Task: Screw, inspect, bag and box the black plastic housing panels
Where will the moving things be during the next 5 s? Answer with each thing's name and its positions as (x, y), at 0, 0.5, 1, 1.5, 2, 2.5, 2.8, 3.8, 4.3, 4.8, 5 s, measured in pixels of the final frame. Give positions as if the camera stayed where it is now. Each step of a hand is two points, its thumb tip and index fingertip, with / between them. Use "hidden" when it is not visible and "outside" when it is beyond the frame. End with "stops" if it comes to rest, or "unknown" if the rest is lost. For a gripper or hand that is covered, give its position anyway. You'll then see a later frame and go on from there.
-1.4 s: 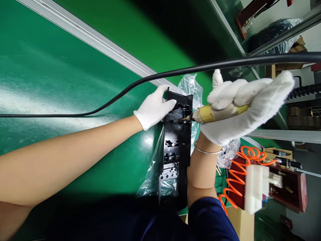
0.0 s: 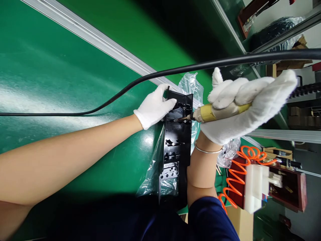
right hand: (270, 92)/(256, 72) (265, 89)/(274, 52) (269, 88)/(267, 63) (262, 88)/(279, 53) (267, 86)/(260, 65) (273, 88)/(253, 67) (275, 83)/(256, 75) (274, 80)/(255, 76) (271, 80)/(250, 85) (274, 76)/(248, 83) (271, 76)/(245, 87)

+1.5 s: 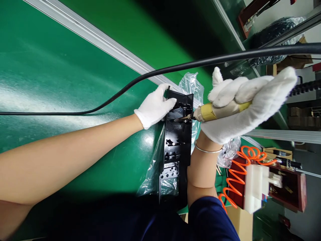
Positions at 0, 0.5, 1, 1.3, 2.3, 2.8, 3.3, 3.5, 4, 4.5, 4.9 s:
right hand: (264, 88)/(282, 53) (269, 86)/(262, 64) (275, 88)/(256, 67) (278, 83)/(259, 75) (276, 80)/(258, 76) (274, 80)/(252, 85) (276, 76)/(251, 83) (274, 76)/(248, 87) (268, 76)/(247, 89) (264, 73)/(245, 96) (262, 76)/(247, 93)

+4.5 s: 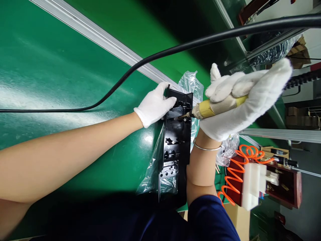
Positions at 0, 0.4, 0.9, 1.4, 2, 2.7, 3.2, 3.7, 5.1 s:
right hand: (263, 70)/(244, 93) (260, 73)/(246, 91) (262, 73)/(245, 87) (266, 75)/(251, 86) (270, 86)/(247, 89) (268, 85)/(254, 75) (259, 82)/(256, 80) (259, 78)/(242, 94) (262, 74)/(227, 90)

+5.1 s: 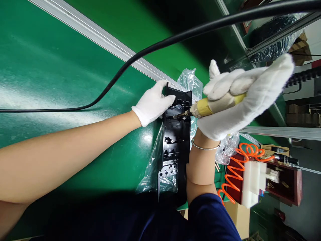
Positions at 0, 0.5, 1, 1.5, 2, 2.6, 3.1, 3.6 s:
right hand: (264, 70)/(227, 87) (265, 67)/(220, 94) (263, 68)/(234, 83) (265, 80)/(255, 62) (263, 70)/(232, 81) (262, 72)/(228, 94) (228, 79)/(192, 87) (270, 76)/(215, 79)

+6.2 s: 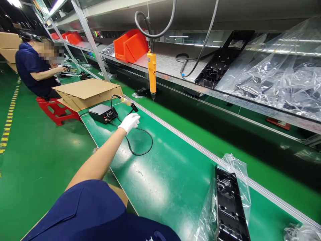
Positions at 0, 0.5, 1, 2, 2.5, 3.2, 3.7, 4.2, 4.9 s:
black plastic housing panel: (231, 209) (226, 225) outside outside outside (244, 228) (205, 191) (204, 190) (232, 233)
left hand: (147, 120)/(145, 120) (207, 177)/(206, 173) (223, 175)/(220, 171) (230, 181)/(227, 187) (206, 152)/(213, 172) (219, 158)/(230, 172) (221, 165)/(232, 170) (219, 166)/(232, 170) (241, 182)/(260, 191)

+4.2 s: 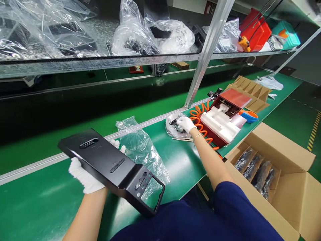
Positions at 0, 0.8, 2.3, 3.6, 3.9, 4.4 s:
black plastic housing panel: (116, 169) (144, 164) (145, 164) (144, 164) (143, 164) (141, 168)
left hand: (76, 156)/(99, 140) (116, 139)/(132, 129) (120, 139)/(131, 133) (119, 140)/(127, 133) (118, 140)/(127, 133) (119, 140)/(129, 133)

